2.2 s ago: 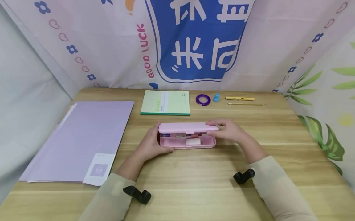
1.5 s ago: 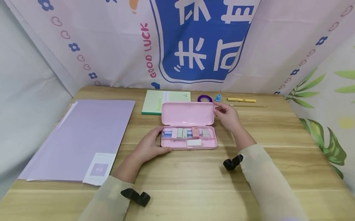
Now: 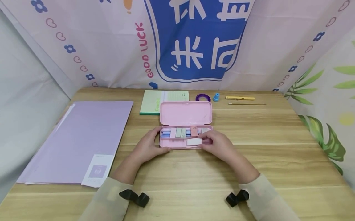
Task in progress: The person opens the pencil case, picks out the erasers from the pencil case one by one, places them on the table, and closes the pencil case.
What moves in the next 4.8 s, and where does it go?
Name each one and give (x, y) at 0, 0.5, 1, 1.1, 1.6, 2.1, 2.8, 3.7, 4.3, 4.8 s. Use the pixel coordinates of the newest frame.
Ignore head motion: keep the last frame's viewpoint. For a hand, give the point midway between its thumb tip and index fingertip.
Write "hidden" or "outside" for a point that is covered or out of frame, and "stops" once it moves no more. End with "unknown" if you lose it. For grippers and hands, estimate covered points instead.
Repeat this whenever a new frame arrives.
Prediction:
white eraser: (194, 142) (250, 127) (269, 127) stops
off-white printed eraser: (204, 130) (204, 130) (204, 130) (204, 130) (204, 130) (204, 130) (205, 131) (261, 127) (264, 131) (265, 131)
right hand: (194, 142) (249, 128) (267, 128) (267, 128) (249, 124) (201, 132) (200, 131) (257, 128) (260, 130) (219, 128)

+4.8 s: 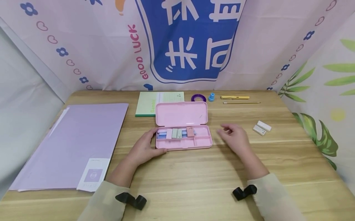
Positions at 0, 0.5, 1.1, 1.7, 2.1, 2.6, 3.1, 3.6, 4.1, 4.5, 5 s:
salmon pink eraser: (190, 132) (190, 132) (190, 131) (228, 128) (254, 132) (255, 134) stops
pale green eraser: (179, 133) (179, 133) (179, 133) (179, 133) (179, 133) (179, 133) (179, 133) (179, 133) (179, 133) (182, 132) (194, 130)
right hand: (215, 128) (186, 132) (186, 132) (224, 129) (249, 133) (252, 136) (238, 131) (193, 132) (174, 136) (178, 134) (192, 131)

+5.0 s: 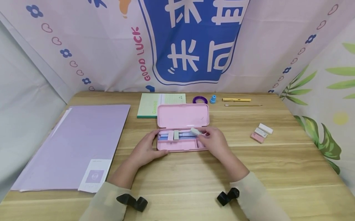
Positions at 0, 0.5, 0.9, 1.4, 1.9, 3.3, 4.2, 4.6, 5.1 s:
pale green eraser: (196, 131) (237, 132) (253, 139) stops
pale green eraser: (176, 135) (176, 135) (176, 135) (176, 135) (176, 135) (179, 132) (253, 128) (279, 140) (279, 140)
right hand: (193, 133) (235, 134) (250, 140) (249, 141) (214, 134) (174, 134) (250, 129) (275, 140) (263, 132)

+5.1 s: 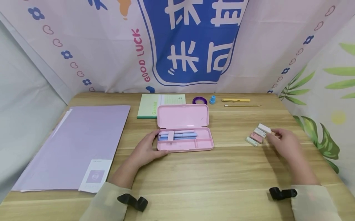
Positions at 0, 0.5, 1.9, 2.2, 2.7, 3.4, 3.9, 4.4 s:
light pink eraser: (170, 136) (170, 136) (180, 133) (204, 129) (253, 136) (273, 145) stops
right hand: (262, 132) (195, 132) (178, 134) (201, 131) (251, 138) (270, 147) (266, 139) (221, 117)

